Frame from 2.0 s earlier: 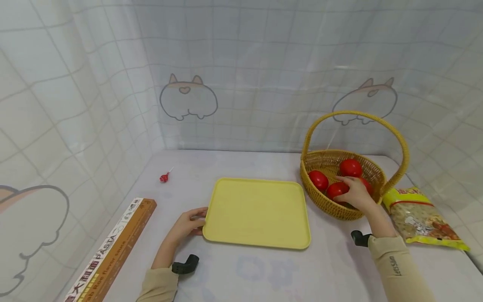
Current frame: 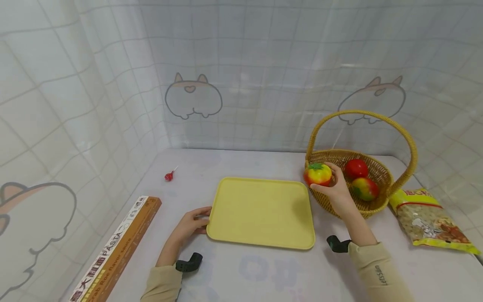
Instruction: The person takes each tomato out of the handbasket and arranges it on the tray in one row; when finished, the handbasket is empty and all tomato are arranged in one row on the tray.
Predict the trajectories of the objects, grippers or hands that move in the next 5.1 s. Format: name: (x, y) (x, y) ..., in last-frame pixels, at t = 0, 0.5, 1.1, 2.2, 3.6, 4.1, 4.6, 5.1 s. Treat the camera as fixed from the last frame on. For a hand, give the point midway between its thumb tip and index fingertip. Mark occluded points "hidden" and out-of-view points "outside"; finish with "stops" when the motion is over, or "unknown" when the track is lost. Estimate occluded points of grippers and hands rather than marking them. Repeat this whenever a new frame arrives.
red and yellow tomato: (319, 175) (284, 185) (247, 195) (226, 206) stops
right hand: (313, 174) (281, 185) (242, 195) (219, 206) (244, 193) (263, 186) (291, 178) (311, 176)

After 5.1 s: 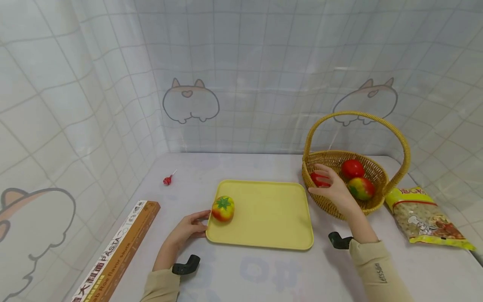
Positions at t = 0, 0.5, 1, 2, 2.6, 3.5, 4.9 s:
red and yellow tomato: (318, 180) (318, 180) (318, 180) (324, 178) (330, 170) (318, 168) (279, 186)
right hand: (308, 176) (319, 173) (317, 173) (318, 178) (325, 167) (316, 165) (273, 186)

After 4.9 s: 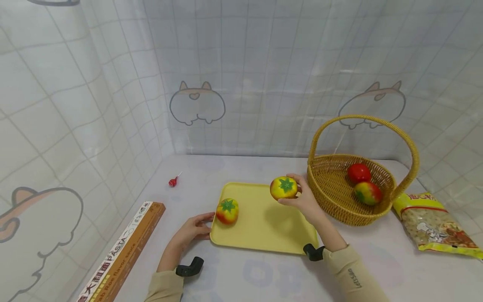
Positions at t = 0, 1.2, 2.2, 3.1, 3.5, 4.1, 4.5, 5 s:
red and yellow tomato: (284, 189) (253, 204) (250, 211) stops
right hand: (277, 189) (247, 203) (243, 210) (250, 206) (266, 197) (283, 192) (301, 186) (328, 177)

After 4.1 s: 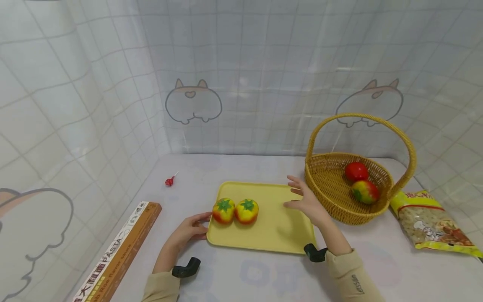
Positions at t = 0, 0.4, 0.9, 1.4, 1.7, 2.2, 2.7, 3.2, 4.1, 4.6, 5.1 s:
red and greenish-yellow tomato: (365, 192) (365, 192) (365, 192) (365, 192) (365, 192) (362, 191) (354, 192) (341, 191) (348, 178) (343, 172) (333, 175)
right hand: (281, 191) (298, 186) (325, 177) (345, 176) (352, 174) (356, 176) (351, 181) (337, 191) (343, 172) (339, 167) (329, 174)

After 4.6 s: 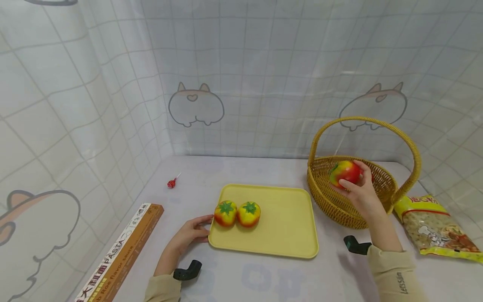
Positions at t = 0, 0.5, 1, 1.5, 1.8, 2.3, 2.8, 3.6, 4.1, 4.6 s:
red and greenish-yellow tomato: (346, 175) (336, 178) (314, 187) (289, 201) (278, 209) (274, 212) (272, 214) stops
right hand: (342, 171) (332, 177) (307, 186) (282, 201) (272, 209) (267, 213) (266, 214) (285, 200) (305, 190) (329, 177)

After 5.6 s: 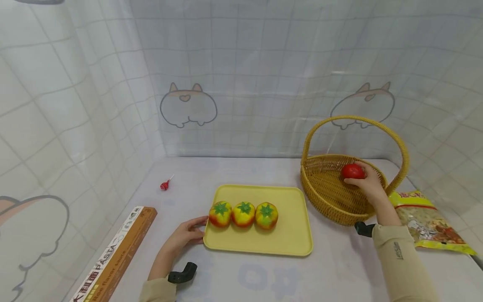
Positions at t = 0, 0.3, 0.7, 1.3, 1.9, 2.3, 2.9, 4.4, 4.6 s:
red and yellow tomato: (353, 174) (353, 173) (351, 173) (346, 182) (354, 173) (348, 172) (341, 172) (313, 189) (305, 197)
right hand: (346, 171) (347, 172) (346, 174) (343, 182) (347, 172) (347, 170) (341, 172) (307, 191) (301, 197)

